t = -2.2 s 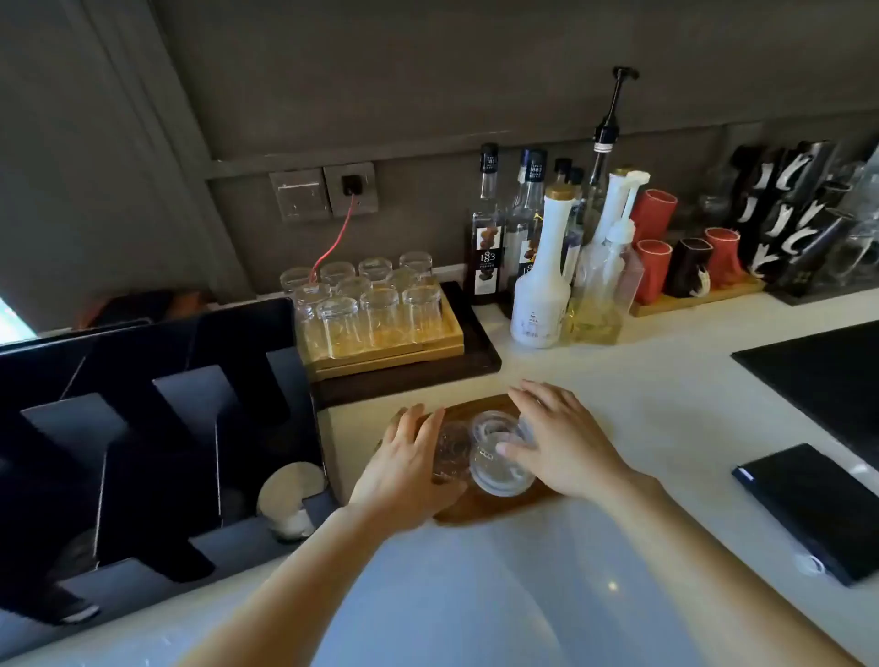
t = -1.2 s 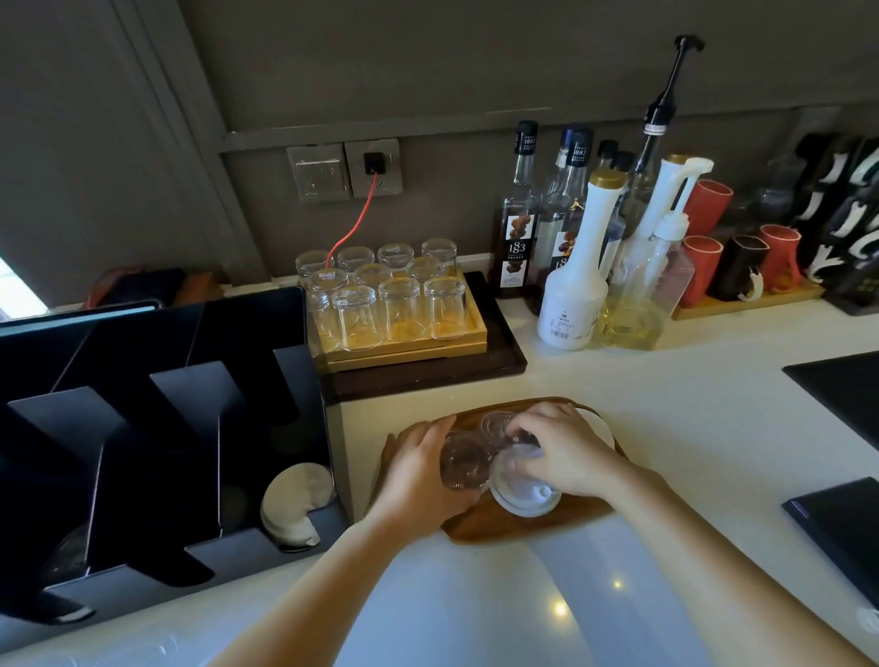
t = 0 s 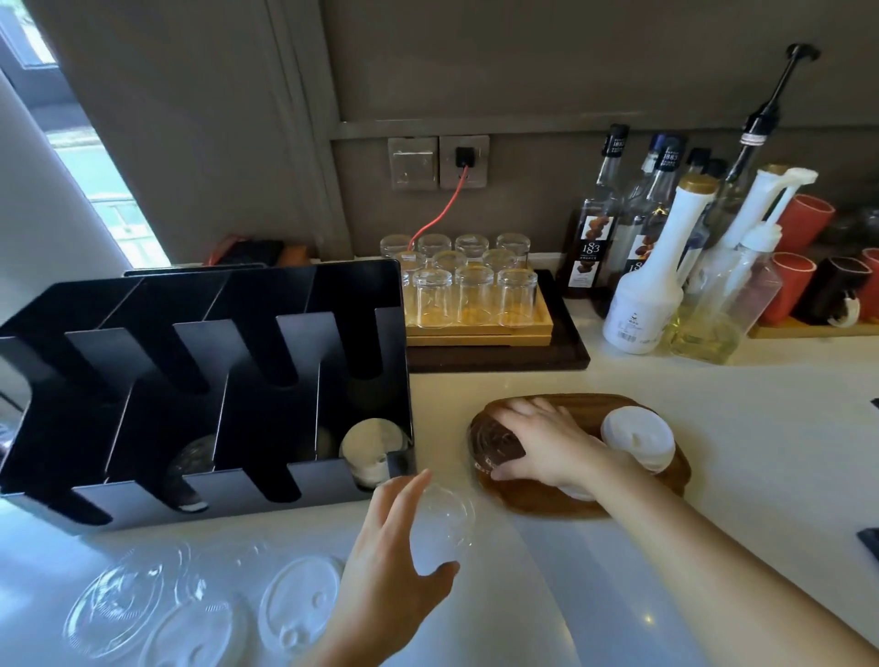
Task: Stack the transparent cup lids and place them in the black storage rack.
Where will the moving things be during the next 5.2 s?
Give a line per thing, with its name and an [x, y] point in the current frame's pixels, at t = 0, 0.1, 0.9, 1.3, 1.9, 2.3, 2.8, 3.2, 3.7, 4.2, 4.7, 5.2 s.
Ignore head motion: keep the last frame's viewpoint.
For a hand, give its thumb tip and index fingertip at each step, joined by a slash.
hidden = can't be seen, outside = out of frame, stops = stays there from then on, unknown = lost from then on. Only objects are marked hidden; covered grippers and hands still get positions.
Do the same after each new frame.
transparent cup lid: [439, 518] [435, 520] [424, 518] [443, 525] [471, 521] [458, 536] [310, 585] [110, 633] outside outside outside outside
transparent cup lid: [496, 441] [493, 442] [458, 503] [463, 512] [471, 516] [458, 533] [307, 583] [101, 635] outside outside outside outside
transparent cup lid: [228, 572] [228, 572] [228, 572] [228, 572] [228, 572] [228, 572] [228, 572] [228, 572] [228, 572] [117, 596] [139, 580] [115, 602]
transparent cup lid: [124, 600] [124, 600] [124, 600] [124, 600] [124, 600] [124, 600] [124, 600] [124, 600] [124, 600] [124, 600] [124, 600] [108, 617]
left hand: [461, 568]/[435, 470] [457, 565]/[428, 469] [465, 576]/[437, 459] [453, 515]/[437, 463] [455, 509]/[454, 464] [447, 535]/[453, 506] [295, 571]/[306, 552] [82, 628]/[105, 604] outside outside outside outside
right hand: [489, 469]/[489, 404] [482, 473]/[482, 409] [439, 542]/[432, 449] [439, 555]/[435, 442] [506, 495]/[500, 487] [486, 517]/[485, 489] [337, 553]/[327, 532] [229, 573]/[246, 534] [168, 593]/[231, 526] [48, 631]/[116, 556] [81, 618]/[145, 543] outside/[109, 579]

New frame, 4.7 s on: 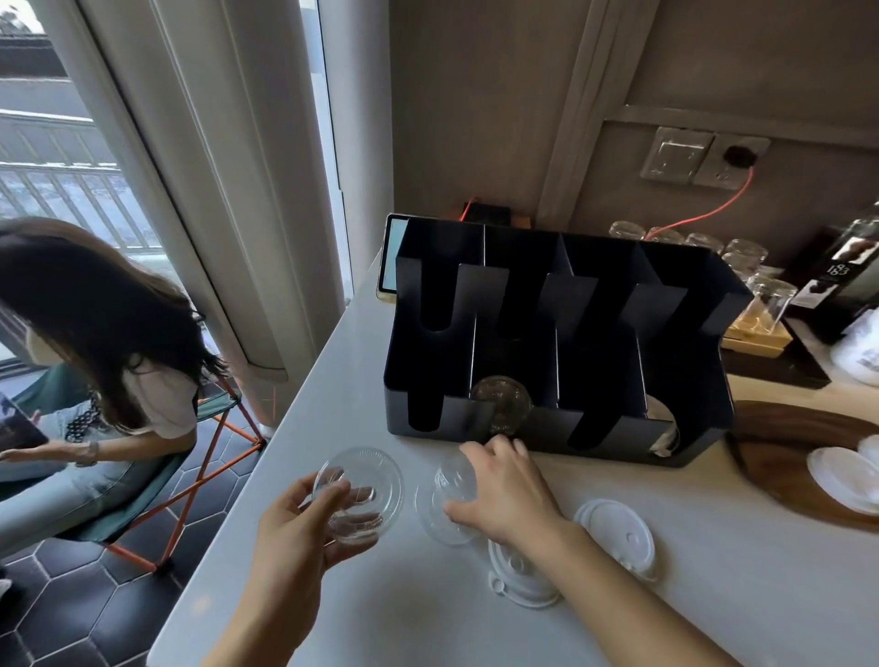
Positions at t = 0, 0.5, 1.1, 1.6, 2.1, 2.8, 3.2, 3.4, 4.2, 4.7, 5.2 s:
transparent cup lid: [358, 494] [339, 494] [409, 507] hidden hidden hidden hidden hidden hidden hidden hidden
transparent cup lid: [358, 492] [339, 493] hidden hidden hidden hidden hidden hidden hidden hidden hidden
transparent cup lid: [464, 484] [446, 497] [439, 474] [438, 485] [446, 478] [461, 476] [465, 483] [462, 481] [543, 346] [509, 363] [502, 374]
transparent cup lid: [448, 505] [443, 508] [437, 480] hidden hidden hidden hidden hidden hidden hidden hidden
left hand: [345, 485]/[350, 474] [327, 485]/[333, 476] [402, 494]/[409, 480] [395, 455]/[436, 463] [439, 462]/[449, 456] [447, 463]/[448, 448] [459, 475]/[462, 456] [456, 470]/[459, 451] [377, 468]/[351, 449] [383, 467]/[351, 442] [382, 461]/[352, 432]
right hand: [445, 503]/[465, 455] [434, 544]/[442, 478] [424, 524]/[426, 414] [405, 542]/[418, 424] [411, 562]/[431, 412] [466, 471]/[480, 441] [450, 543]/[454, 426] [453, 530]/[446, 405] [528, 397]/[530, 286] [505, 399]/[496, 310] [502, 410]/[489, 329]

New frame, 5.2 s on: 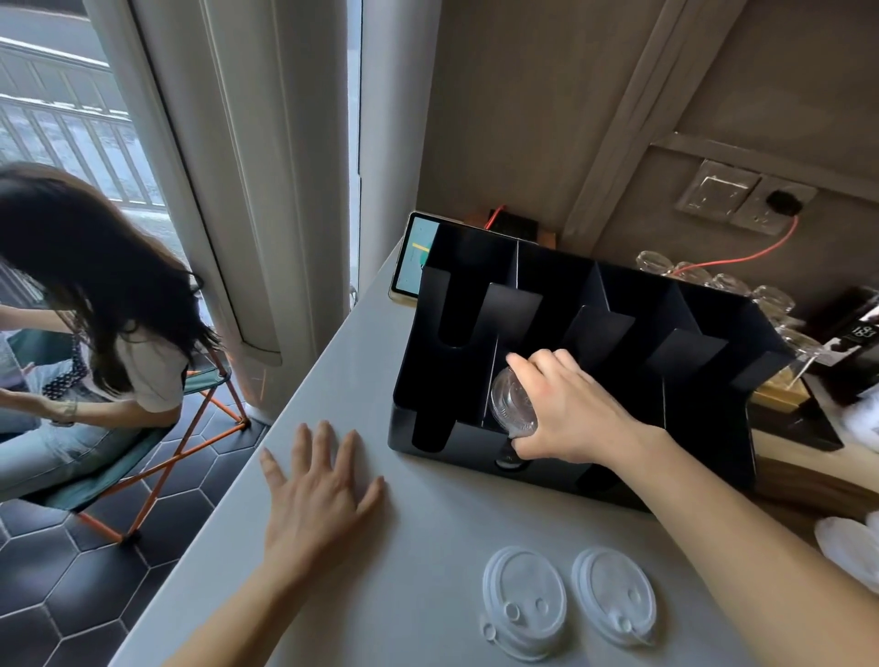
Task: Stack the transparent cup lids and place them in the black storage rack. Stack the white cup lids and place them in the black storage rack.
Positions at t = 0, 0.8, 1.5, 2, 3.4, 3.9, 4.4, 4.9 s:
transparent cup lid: [516, 402] [518, 422] stops
white cup lid: [523, 601] [523, 601] [546, 612] [549, 588] [709, 651] hidden hidden hidden
white cup lid: [614, 594] [614, 594] [633, 603] [660, 604] [721, 642] outside outside outside
white cup lid: [849, 550] [849, 550] [849, 550] [849, 550] [849, 550] [849, 550] [847, 551] outside
left hand: [378, 477]/[349, 440] [378, 477]/[349, 438] outside/[525, 519] [549, 633]/[523, 517] [674, 614]/[681, 600] [864, 651]/[824, 616] [829, 580]/[816, 560] [835, 581]/[822, 562]
right hand: [515, 442]/[510, 353] [536, 439]/[537, 363] [600, 624]/[620, 523] [623, 628]/[647, 529] [715, 636]/[714, 606] outside/[874, 621] outside outside

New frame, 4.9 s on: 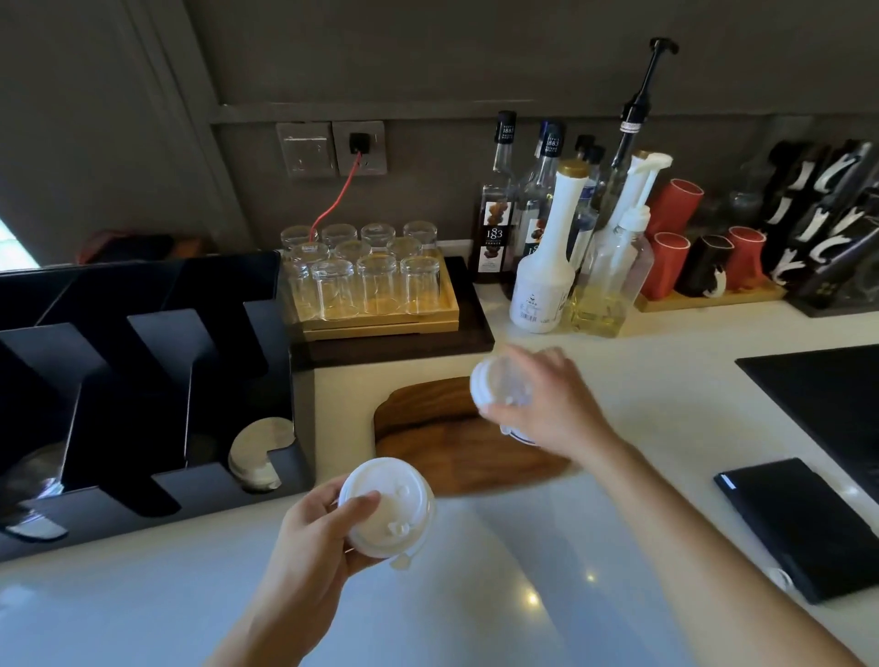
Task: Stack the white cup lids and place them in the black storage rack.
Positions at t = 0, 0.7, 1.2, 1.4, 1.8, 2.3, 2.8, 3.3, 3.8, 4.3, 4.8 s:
white cup lid: [385, 506] [392, 527] [411, 526] [395, 529] [398, 538] [388, 537] [400, 523] [419, 502] hidden hidden hidden
white cup lid: [500, 386] [529, 406] [525, 410] [523, 410] [530, 391] [521, 411] [523, 388] [442, 449] [425, 505] [414, 480] [395, 459]
white cup lid: [521, 433] [521, 433] [521, 433] [521, 433] [521, 433] [520, 424] [523, 398] [430, 467] hidden hidden hidden
left hand: [376, 498]/[382, 481] [384, 523]/[389, 502] [402, 518]/[405, 500] [388, 522]/[392, 502] [389, 531]/[393, 509] [389, 531]/[386, 509] [395, 516]/[397, 500] [407, 482]/[424, 467] [355, 444]/[423, 463] [391, 467]/[412, 449] [381, 437]/[396, 430]
right hand: [481, 408]/[501, 352] [495, 382]/[547, 386] [524, 439]/[511, 372] [528, 439]/[512, 383] [536, 425]/[517, 363] [521, 451]/[510, 377] [521, 429]/[515, 356] [447, 507]/[406, 404] [444, 550]/[369, 463] [437, 549]/[388, 398] [395, 447]/[392, 418]

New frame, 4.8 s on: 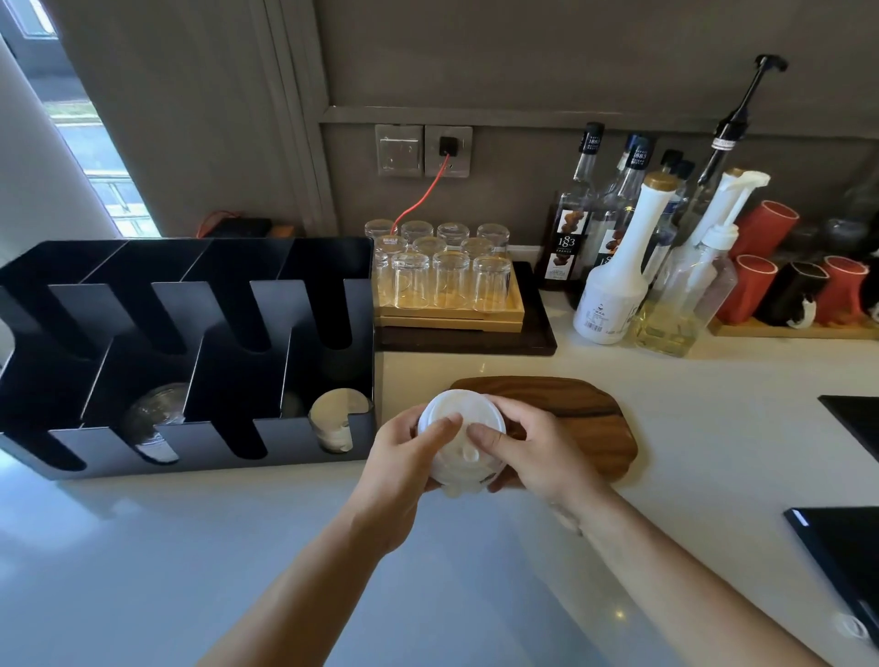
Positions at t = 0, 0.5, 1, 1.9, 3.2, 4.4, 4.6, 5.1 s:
white cup lid: [461, 437] [470, 428] [451, 447] [414, 456] [314, 367] [319, 380] [319, 384] [321, 395]
left hand: [455, 412]/[467, 410] [461, 406]/[470, 389] [450, 432]/[450, 426] [403, 437]/[424, 428] [197, 533]/[196, 503] stops
right hand: [468, 422]/[465, 398] [480, 425]/[470, 394] [457, 457]/[457, 406] [418, 499]/[391, 402] [317, 410]/[296, 322] [319, 421]/[301, 340] [318, 422]/[302, 345] [293, 439]/[291, 343]

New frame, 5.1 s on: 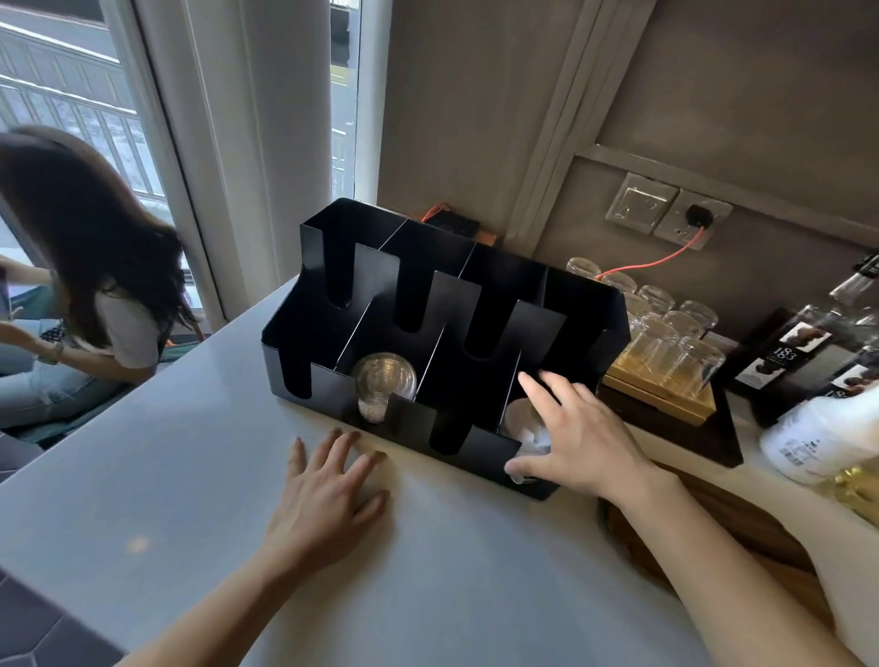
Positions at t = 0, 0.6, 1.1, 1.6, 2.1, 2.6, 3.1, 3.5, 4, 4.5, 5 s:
right hand: [504, 459]/[523, 366] [539, 444]/[544, 420] [532, 447]/[534, 447] [515, 460]/[530, 444] [515, 470]/[523, 429] [511, 479]/[525, 423] [531, 440]/[531, 438] [538, 441]/[530, 429] [530, 458]/[536, 452] [531, 458]/[537, 452] [524, 455]/[530, 441]

